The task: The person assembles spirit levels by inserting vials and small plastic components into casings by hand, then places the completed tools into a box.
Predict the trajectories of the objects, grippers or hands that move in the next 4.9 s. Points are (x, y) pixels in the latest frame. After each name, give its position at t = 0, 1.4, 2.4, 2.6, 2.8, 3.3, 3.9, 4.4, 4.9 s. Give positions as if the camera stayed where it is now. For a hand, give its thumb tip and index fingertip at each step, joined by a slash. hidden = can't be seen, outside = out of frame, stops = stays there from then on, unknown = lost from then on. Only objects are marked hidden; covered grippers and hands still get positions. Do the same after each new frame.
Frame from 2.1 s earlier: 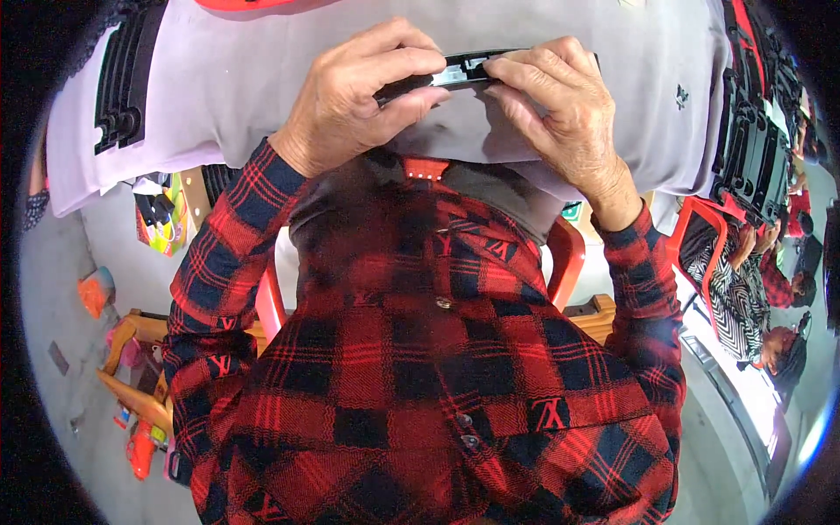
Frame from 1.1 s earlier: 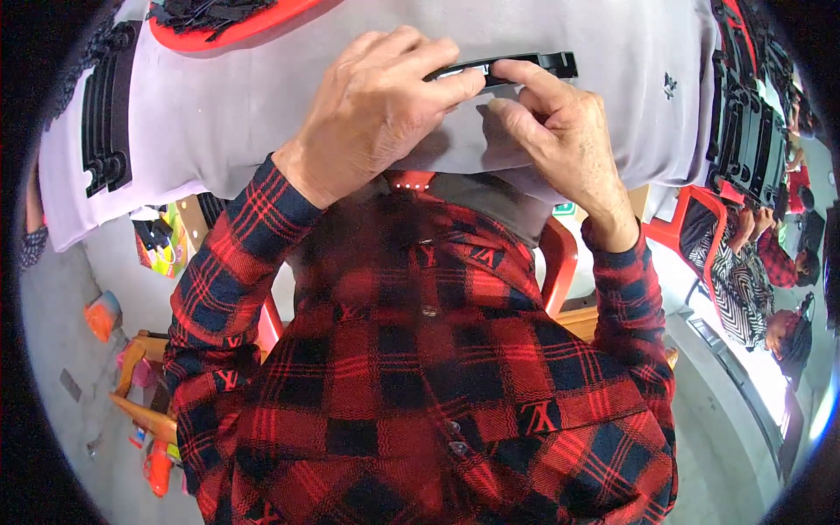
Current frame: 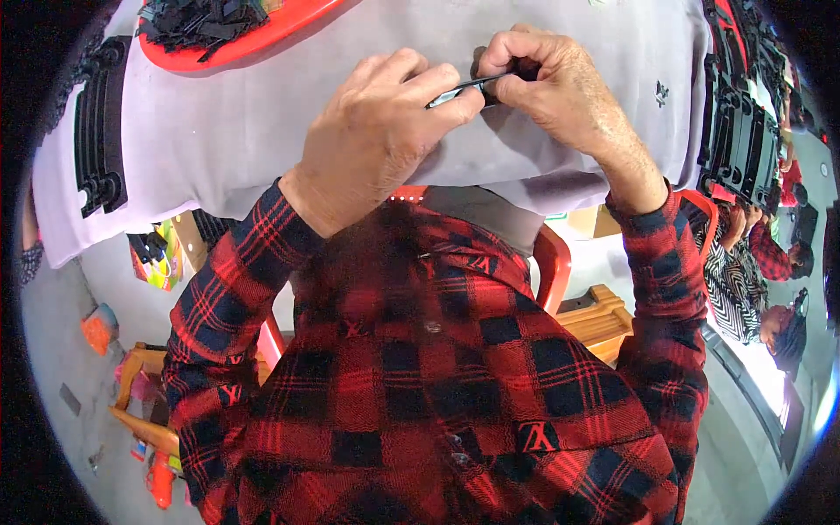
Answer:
black spirit level casing: (470, 89) (472, 92) (457, 92) (456, 92) (454, 94) (451, 90) (412, 99) (419, 101) (422, 100)
left hand: (435, 122)/(468, 100) (435, 129)/(465, 103) (421, 124)/(442, 60) (419, 127)/(436, 58) (417, 123)/(429, 58) (417, 119)/(421, 55) (394, 120)/(415, 60) (407, 116)/(425, 65) (422, 107)/(427, 56)
right hand: (499, 85)/(490, 79) (485, 88)/(487, 81) (517, 90)/(524, 71) (477, 123)/(481, 87) (478, 121)/(475, 87) (485, 113)/(484, 69) (448, 114)/(429, 104) (469, 113)/(442, 102) (473, 105)/(456, 90)

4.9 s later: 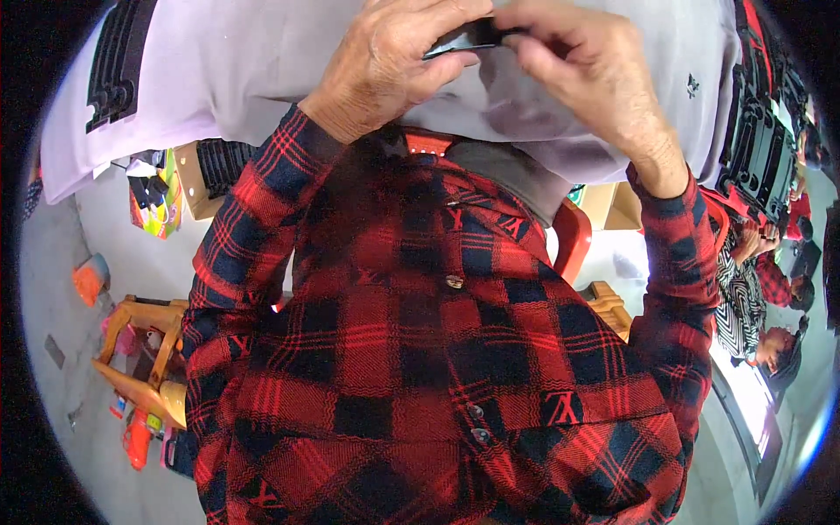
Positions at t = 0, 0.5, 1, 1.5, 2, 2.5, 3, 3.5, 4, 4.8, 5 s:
black spirit level casing: (475, 35) (477, 39) (482, 46) (502, 33) (507, 34) (507, 33) (191, 21) (170, 15) (173, 9) (172, 19) (172, 19)
stack of black spirit levels: (117, 58) (117, 58) (117, 58) (117, 58) (117, 58) (117, 58) (117, 58) (117, 58) (132, 30) (143, 35) (143, 35)
left hand: (471, 45)/outside (467, 57)/(485, 13) (503, 58)/(488, 17) (460, 53)/(474, 16) (467, 60)/(485, 11) (465, 62)/(474, 15) (189, 83)/(155, 80) (177, 59)/(147, 58) (171, 47)/(128, 48) (75, 128)/(83, 131) (74, 130)/(81, 134)
right hand: (525, 48)/(510, 31) (511, 25)/(509, 18) (507, 34)/(507, 30) (551, 11)/(542, 7) (547, 56)/(542, 32) (554, 52)/(545, 26) (546, 47)/(544, 44) (542, 49)/(541, 46) (541, 49)/(541, 46) (548, 47)/(547, 44) (549, 48)/(547, 45)

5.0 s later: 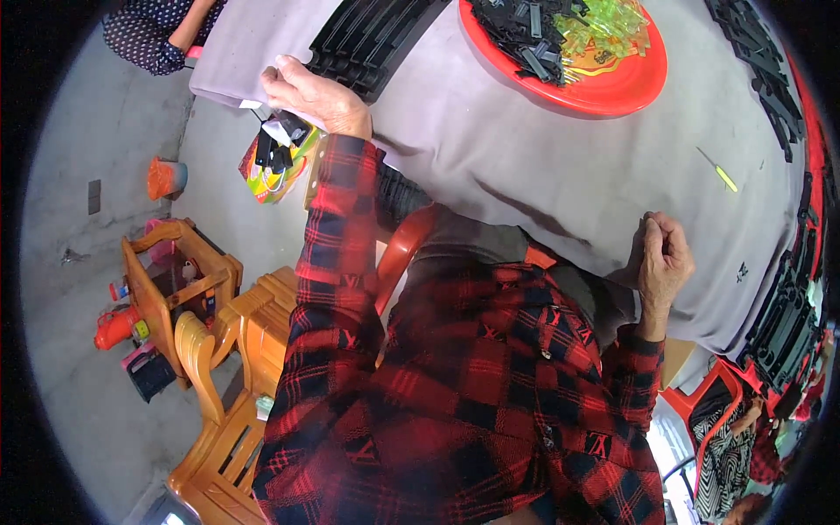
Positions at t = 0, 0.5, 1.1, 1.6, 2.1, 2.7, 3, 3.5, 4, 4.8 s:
stack of black spirit levels: (371, 37) (376, 37) (302, 99) (254, 153) (347, 176) (412, 193) (417, 195) (423, 194) (422, 191) (419, 187)
left hand: (278, 62)/(270, 69) (394, 27)/outside (390, 18)/outside (232, 117)/(199, 103) (365, 187)/(324, 177) (420, 205)/(392, 181) (429, 209)/(404, 187) (431, 208)/(407, 186) (431, 204)/(405, 185) (410, 191)/(388, 171)
right hand: (650, 221)/(649, 218) (649, 221)/(648, 219) (656, 212)/(656, 209) (664, 212)/(663, 209) (674, 214)/(672, 212) (676, 216)/(675, 216) (678, 217)/(678, 218) (677, 219)/(677, 219) (675, 217)/(676, 220) (670, 212)/(670, 214)

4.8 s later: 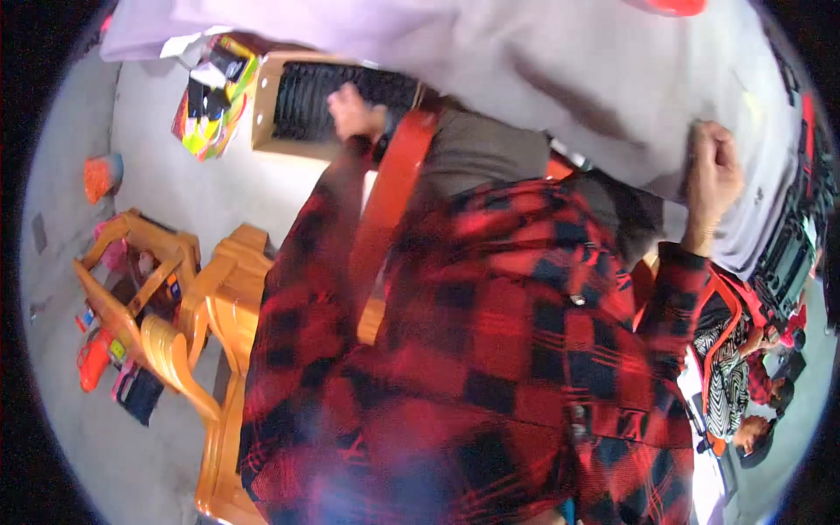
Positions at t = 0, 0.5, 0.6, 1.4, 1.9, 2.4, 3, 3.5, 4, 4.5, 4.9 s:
black spirit level casing: hidden hidden hidden hidden hidden hidden (737, 39) (719, 51) (713, 46) (719, 70) (686, 104)
left hand: (376, 106)/(349, 87) outside outside (695, 73)/(701, 61) (682, 77)/(696, 69) (686, 80)/(700, 72) (698, 72)/(701, 62) (696, 69)/(704, 50) (691, 79)/(700, 66) (673, 57)/outside (643, 71)/(644, 41)
right hand: (700, 127)/(698, 128) (675, 121)/(674, 121) (673, 121)/(672, 122) (779, 113)/(801, 121) unknown

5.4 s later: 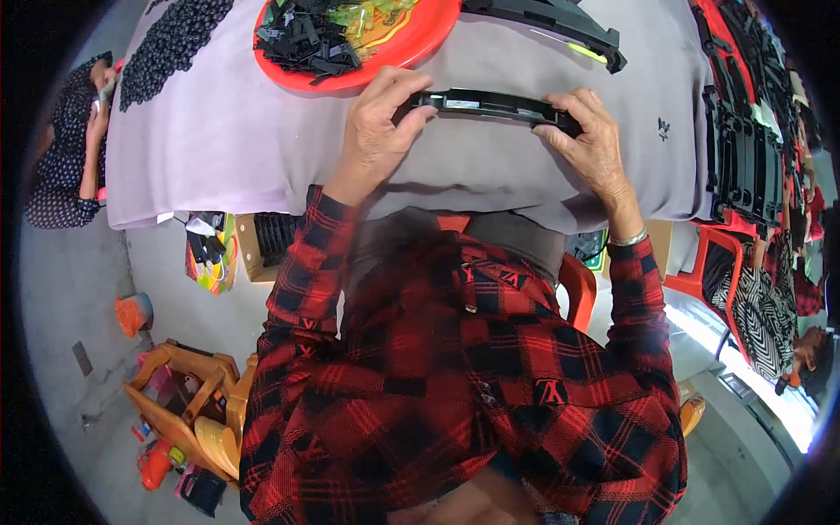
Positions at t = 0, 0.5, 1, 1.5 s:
left hand: (430, 114)/(427, 83) (426, 114)/(426, 80) (433, 120)/(433, 82) (445, 123)/(444, 85)
right hand: (540, 130)/(548, 102) (539, 133)/(549, 103) (511, 40)/(506, 25) (430, 2)/outside

